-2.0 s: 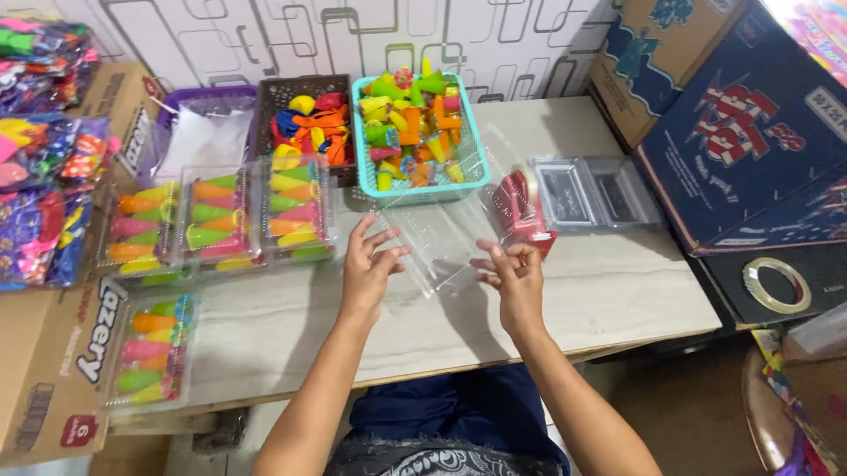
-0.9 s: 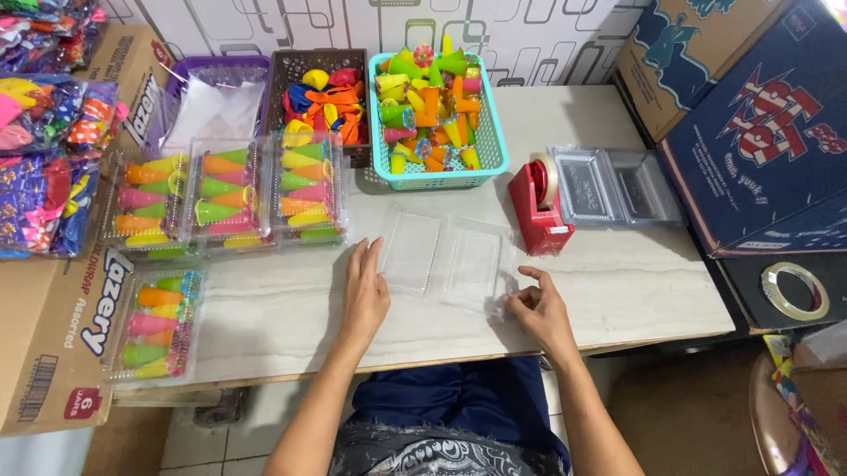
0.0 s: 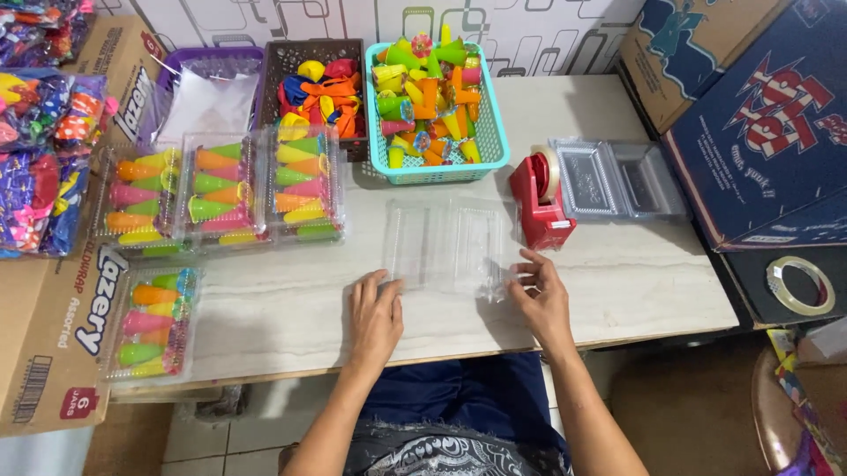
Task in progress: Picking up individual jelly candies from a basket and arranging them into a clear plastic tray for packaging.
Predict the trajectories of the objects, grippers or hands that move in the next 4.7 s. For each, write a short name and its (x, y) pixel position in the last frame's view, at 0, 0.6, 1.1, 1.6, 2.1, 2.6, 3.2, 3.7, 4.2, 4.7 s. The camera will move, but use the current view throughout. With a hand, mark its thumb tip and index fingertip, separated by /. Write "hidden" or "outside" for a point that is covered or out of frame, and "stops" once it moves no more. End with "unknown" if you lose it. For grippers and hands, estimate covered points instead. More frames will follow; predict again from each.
clear plastic clamshell tray: (445, 246) (440, 258) (437, 273) (440, 277) (445, 260) (451, 240) stops
orange jelly cone: hidden hidden hidden hidden hidden hidden hidden hidden (445, 134) (441, 248)
left hand: (395, 299)/(401, 286) (413, 311)/(420, 289) (397, 297)/(392, 262) (404, 240)/(412, 215) (395, 271)/(388, 253) (405, 244)/(402, 222) (413, 171)/(413, 161) (416, 170)/(411, 176) (412, 168)/(414, 151) (415, 271)/(418, 238)
right hand: (509, 284)/(523, 252) (492, 249)/(486, 239) (492, 260)/(494, 252) (465, 269)/(460, 259) (449, 273)/(454, 247) (446, 244)/(452, 221) (457, 153)/(450, 144) (444, 152)/(431, 143) (452, 136)/(451, 130) (458, 256)/(448, 237)

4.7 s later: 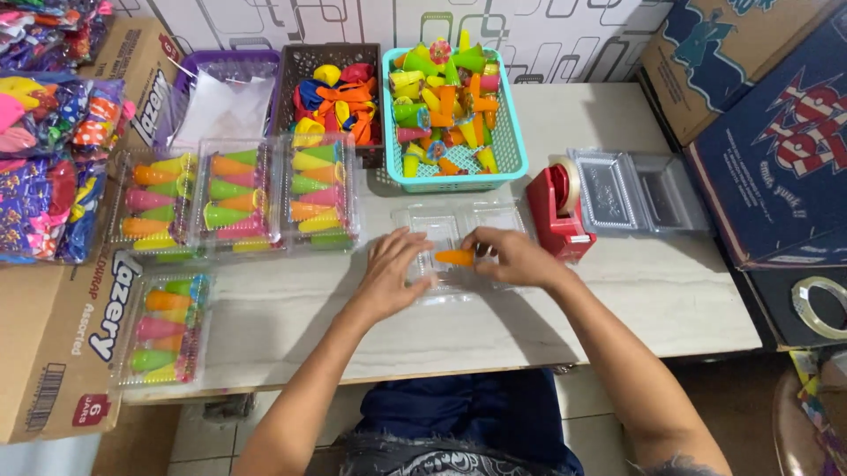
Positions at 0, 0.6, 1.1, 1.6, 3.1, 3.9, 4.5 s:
orange jelly cone: (455, 258) (444, 289) (452, 288) stops
left hand: (430, 282)/(433, 249) (433, 311)/(436, 282) (437, 308)/(436, 289) (438, 293)/(435, 274) (433, 165)/(437, 152) (416, 147)/(425, 129) (433, 131)/(422, 85)
right hand: (474, 269)/(464, 249) (465, 300)/(453, 282) (463, 306)/(458, 282) (459, 309)/(455, 278) (479, 154)/(472, 149) (470, 151)/(465, 145) (484, 107)/(483, 85)

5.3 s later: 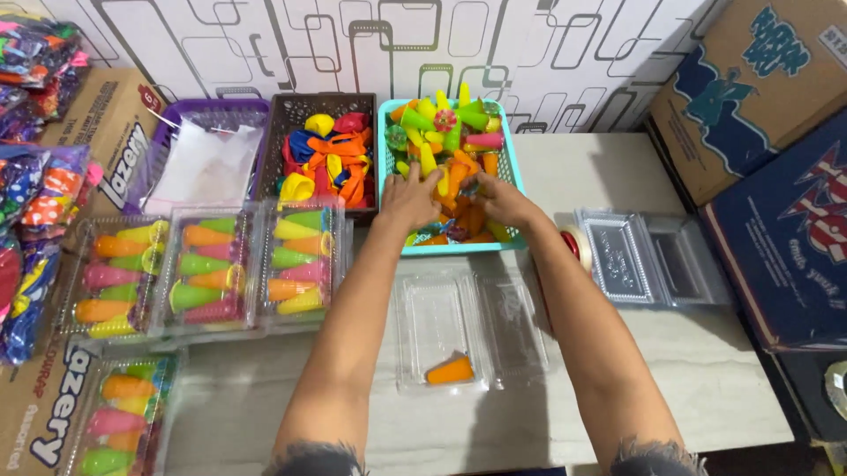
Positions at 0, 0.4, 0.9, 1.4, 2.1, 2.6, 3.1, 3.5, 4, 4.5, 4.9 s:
yellow jelly cone: hidden hidden hidden hidden hidden hidden (488, 202) (470, 239) (442, 314) (439, 350) (434, 355)
left hand: (438, 203)/(441, 177) (426, 222)/(447, 204) (437, 256)/(432, 241) (432, 192)/(432, 176) (427, 122)/(427, 106) (429, 158)/(442, 155) (415, 202)/(434, 170) (434, 264)/(444, 240) (431, 339)/(432, 321) (417, 374)/(410, 342) (424, 417)/(424, 350)
right hand: (469, 197)/(462, 189) (477, 207)/(475, 184) (478, 217)/(479, 196) (482, 193)/(486, 168) (477, 127)/(471, 119) (471, 152)/(463, 139) (475, 203)/(485, 185) (470, 241)/(483, 212) (455, 333)/(453, 298) (431, 375)/(423, 337) (441, 368)/(437, 343)

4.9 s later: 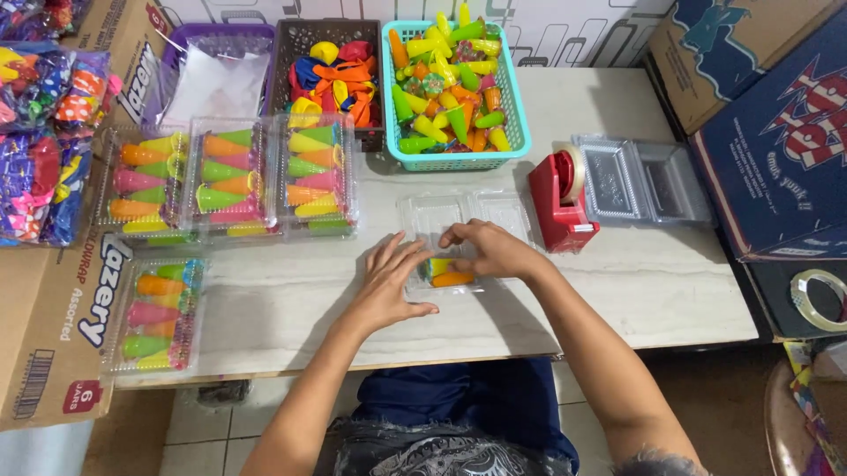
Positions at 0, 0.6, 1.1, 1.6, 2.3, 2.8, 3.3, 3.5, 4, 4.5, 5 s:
green jelly cone: (457, 123) (457, 123) (457, 123) (457, 123) (457, 123) (457, 123) (457, 123) (459, 121) (491, 102) (472, 182) (449, 242)
left hand: (434, 313)/(434, 256) (437, 297)/(435, 271) (434, 296)/(434, 273) (434, 255)/(439, 229) (419, 182)/(429, 156) (419, 171)/(428, 151) (420, 155)/(429, 142) (420, 150)/(426, 132) (422, 153)/(427, 139) (429, 181)/(432, 159) (442, 292)/(441, 237)
right hand: (450, 269)/(447, 249) (463, 290)/(462, 268) (460, 299)/(456, 264) (467, 253)/(465, 224) (480, 154)/(474, 155) (478, 148)/(471, 150) (475, 130)/(472, 115) (458, 138)/(469, 120) (487, 119)/(502, 82) (480, 179)/(498, 168) (460, 251)/(460, 232)

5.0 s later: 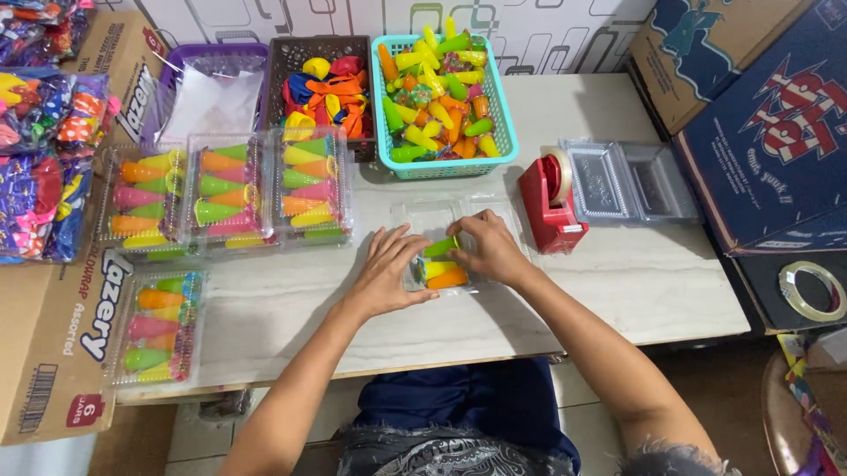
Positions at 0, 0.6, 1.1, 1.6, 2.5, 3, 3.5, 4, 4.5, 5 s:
orange jelly cone: hidden hidden hidden hidden hidden hidden hidden hidden (471, 129) (448, 180)
left hand: (434, 296)/(432, 243) (434, 300)/(432, 266) (432, 302)/(429, 264) (435, 277)/(429, 245) (410, 159)/(414, 145) (411, 159)/(414, 157) (406, 154)/(413, 141) (419, 147)/(415, 138) (420, 149)/(416, 140) (410, 171)/(422, 149)
right hand: (452, 255)/(451, 237) (455, 261)/(450, 253) (448, 285)/(447, 252) (453, 255)/(449, 231) (466, 149)/(463, 151) (470, 149)/(462, 151) (470, 147)/(462, 145) (451, 131)/(452, 129) (465, 129)/(469, 115) (462, 194)/(458, 176)

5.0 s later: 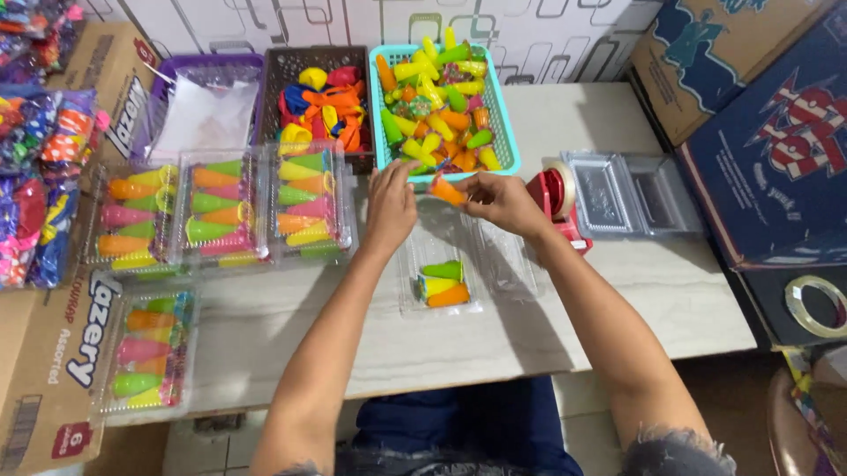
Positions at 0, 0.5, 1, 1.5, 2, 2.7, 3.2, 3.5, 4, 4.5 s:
orange jelly cone: (447, 193) (433, 250) (434, 259) stops
yellow jelly cone: hidden hidden hidden hidden hidden (428, 142) (428, 142) (428, 142) (431, 135) (448, 218)
left hand: (408, 186)/(421, 163) (412, 251)/(425, 241) (425, 266)/(429, 254) (440, 320)/(432, 256) (438, 316)/(432, 258) (425, 197)/(425, 170) (414, 171)/(412, 158) (413, 161)/(412, 144) (424, 140)/(421, 132) (433, 218)/(433, 211)
right hand: (463, 210)/(459, 191) (455, 254)/(447, 246) (445, 260)/(441, 256) (457, 309)/(449, 262) (456, 308)/(449, 263) (468, 190)/(459, 180) (464, 170)/(459, 169) (465, 167)/(460, 170) (461, 166)/(455, 158) (459, 227)/(454, 202)

